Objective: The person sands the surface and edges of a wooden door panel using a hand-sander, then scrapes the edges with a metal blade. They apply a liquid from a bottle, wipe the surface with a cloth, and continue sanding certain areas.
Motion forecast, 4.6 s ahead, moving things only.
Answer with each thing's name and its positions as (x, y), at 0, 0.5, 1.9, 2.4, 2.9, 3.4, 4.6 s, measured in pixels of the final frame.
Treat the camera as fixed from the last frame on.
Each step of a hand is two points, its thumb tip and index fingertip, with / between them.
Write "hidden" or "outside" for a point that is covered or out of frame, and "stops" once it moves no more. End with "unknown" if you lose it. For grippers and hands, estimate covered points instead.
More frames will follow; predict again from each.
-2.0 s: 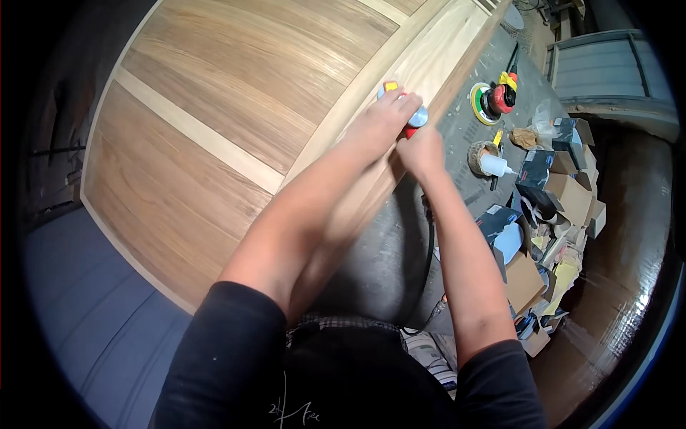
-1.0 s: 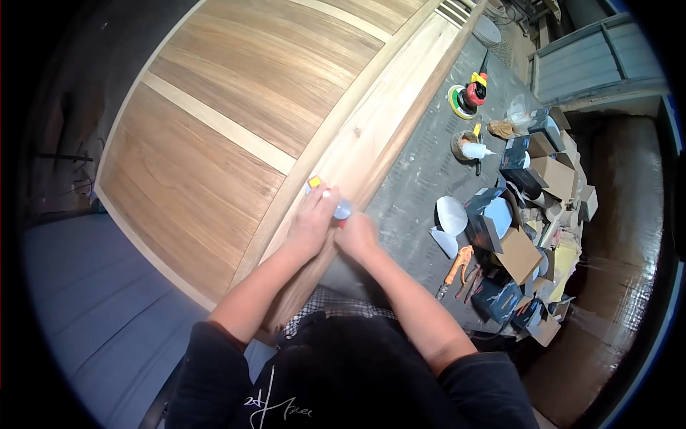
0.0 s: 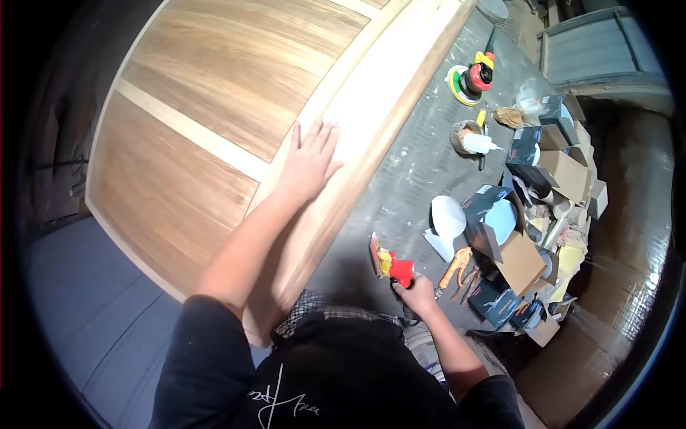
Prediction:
small white plastic glue bottle: (478, 144) (478, 144) (344, 191) (350, 200) (350, 201) (334, 193) (330, 168)
left hand: (341, 162)/(335, 129) (336, 161)/(339, 131) (344, 201)/(347, 174) (349, 216)/(355, 188) (349, 223)/(359, 201) (336, 203)/(343, 192) (336, 155)/(332, 167)
right hand: (394, 282)/(403, 276) (482, 150)/(487, 157) (368, 165)/(365, 148) (367, 174)/(361, 164) (366, 186)/(363, 180) (418, 241)/(425, 239) (382, 108)/(397, 91)

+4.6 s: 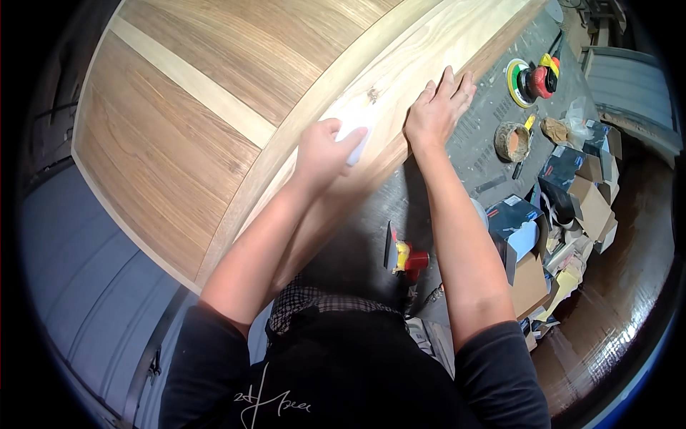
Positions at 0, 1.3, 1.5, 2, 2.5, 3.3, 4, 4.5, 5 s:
small white plastic glue bottle: (352, 140) (427, 156) (523, 150) (513, 142) stops
round white sandpaper disc: (477, 224) (477, 224) (477, 224) (477, 224) (477, 195) (342, 178) (371, 82) (367, 87) (371, 88)
left hand: (365, 130)/(357, 143) (410, 168)/(414, 150) (394, 169)/(395, 145) (359, 187)/(372, 163) (368, 195)/(373, 164) (346, 193)/(342, 188) (395, 104)/(394, 95) (380, 107)/(389, 91) (378, 104)/(387, 88)
right hand: (430, 83)/(452, 69) (418, 158)/(425, 145) (521, 147)/(525, 142) (501, 177)/(514, 166) (465, 218)/(467, 213) (422, 175)/(421, 162) (432, 107)/(454, 90) (425, 106)/(441, 85) (426, 107)/(439, 87)

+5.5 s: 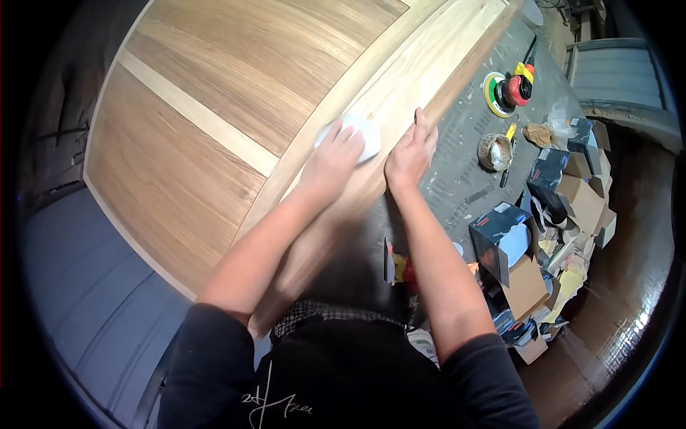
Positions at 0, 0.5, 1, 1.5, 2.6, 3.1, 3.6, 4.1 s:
red and yellow pneumatic sander with silver cap: (402, 268) (402, 268) (407, 276) (358, 218) (334, 187) (380, 128) (378, 144) (392, 123)
round white sandpaper disc: (349, 138) (484, 172) (498, 188) stops
left hand: (352, 153)/(362, 137) (466, 214)/(482, 171) (392, 277)/(402, 262) (357, 261)/(375, 230) (329, 200)/(347, 184) (371, 139)/(393, 120) (368, 156)/(387, 136) (380, 132)/(400, 112)
right hand: (411, 128)/(421, 107) (416, 282)/(425, 270) (400, 289)/(411, 275) (369, 246)/(383, 228) (344, 214)/(348, 206) (382, 159)/(385, 149) (375, 169)/(379, 165) (394, 154)/(395, 147)

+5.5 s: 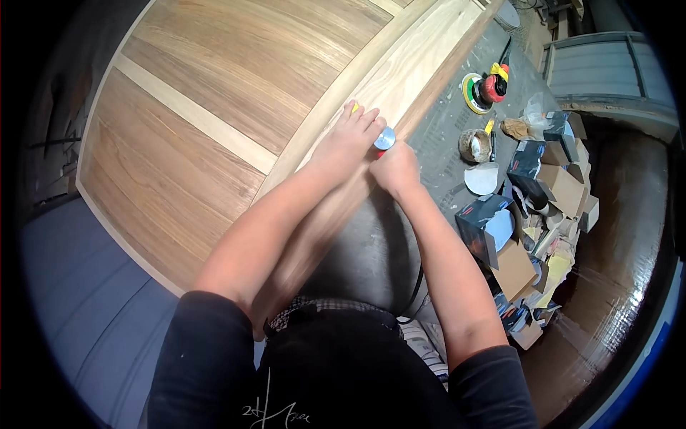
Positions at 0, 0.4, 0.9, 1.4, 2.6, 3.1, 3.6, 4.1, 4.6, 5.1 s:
red and yellow pneumatic sander with silver cap: (376, 133) (366, 154) (371, 136) (392, 110) (369, 141) (388, 114) (410, 86) (375, 137) (345, 172) (373, 131)
left hand: (368, 138)/(379, 120) (358, 160)/(371, 142) (362, 141)/(375, 124) (380, 117)/(396, 95) (359, 145)/(372, 129) (374, 123)/(391, 98) (399, 91)/(411, 76) (364, 147)/(378, 120) (336, 179)/(347, 158) (362, 139)/(376, 119)
right hand: (378, 161)/(382, 155) (367, 179)/(369, 172) (372, 163)/(376, 157) (387, 135)/(392, 131) (370, 168)/(373, 160) (385, 140)/(389, 133) (401, 108)/(407, 107) (374, 165)/(377, 157) (351, 198)/(353, 192) (376, 163)/(379, 158)

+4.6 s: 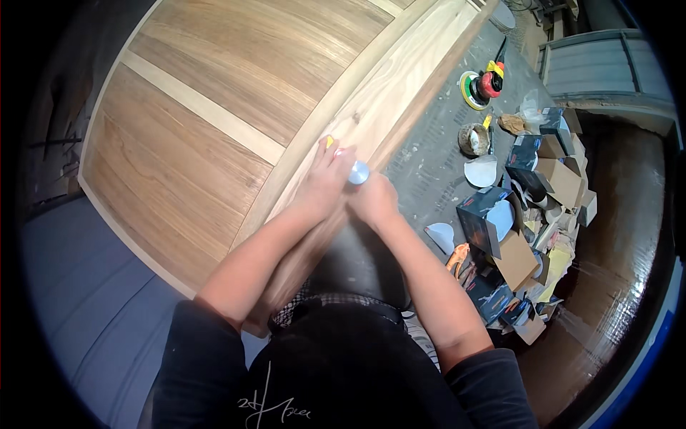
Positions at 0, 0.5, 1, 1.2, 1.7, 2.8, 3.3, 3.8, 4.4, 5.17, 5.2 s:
red and yellow pneumatic sander with silver cap: (350, 165) (377, 125) (361, 160) (358, 159) (388, 110) (357, 158) (393, 104) (343, 185) (364, 146) (418, 78) (418, 77)
left hand: (342, 172)/(352, 151) (366, 133)/(379, 114) (355, 165)/(363, 145) (353, 172)/(360, 144) (375, 118)/(390, 98) (352, 168)/(362, 141) (381, 114)/(396, 94) (346, 197)/(347, 170) (359, 153)/(366, 128) (360, 154)/(358, 120) (361, 151)/(360, 118)
right hand: (356, 190)/(357, 185) (380, 156)/(383, 152) (363, 185)/(366, 178) (360, 184)/(364, 177) (387, 137)/(389, 132) (360, 180)/(363, 173) (389, 131)/(393, 124) (346, 206)/(353, 199) (370, 170)/(371, 162) (418, 103)/(422, 106) (418, 103)/(422, 107)

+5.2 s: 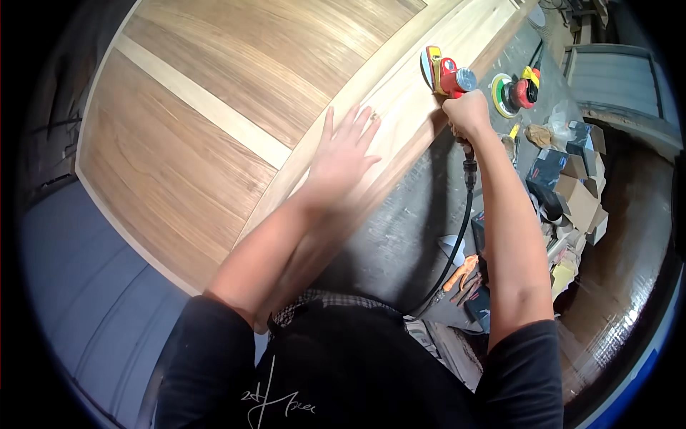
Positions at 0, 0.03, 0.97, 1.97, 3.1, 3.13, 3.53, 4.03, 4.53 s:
red and yellow pneumatic sander with silver cap: (450, 77) (451, 76) (374, 150) (397, 126) (318, 211) (324, 205) (383, 137) (451, 58) (458, 54)
left hand: (378, 158)/(378, 120) (379, 154)/(381, 117) (344, 228)/(346, 191) (408, 152)/(415, 133) (336, 230)/(343, 217) (338, 226)/(347, 212) (387, 159)/(408, 144) (452, 73)/(472, 63) (460, 66)/(480, 57)
right hand: (448, 106)/(450, 110) (448, 106)/(450, 110) (380, 182)/(386, 175) (386, 155)/(401, 142) (322, 234)/(328, 222) (327, 228)/(333, 218) (384, 166)/(395, 155) (443, 78)/(450, 81) (445, 76)/(458, 77)

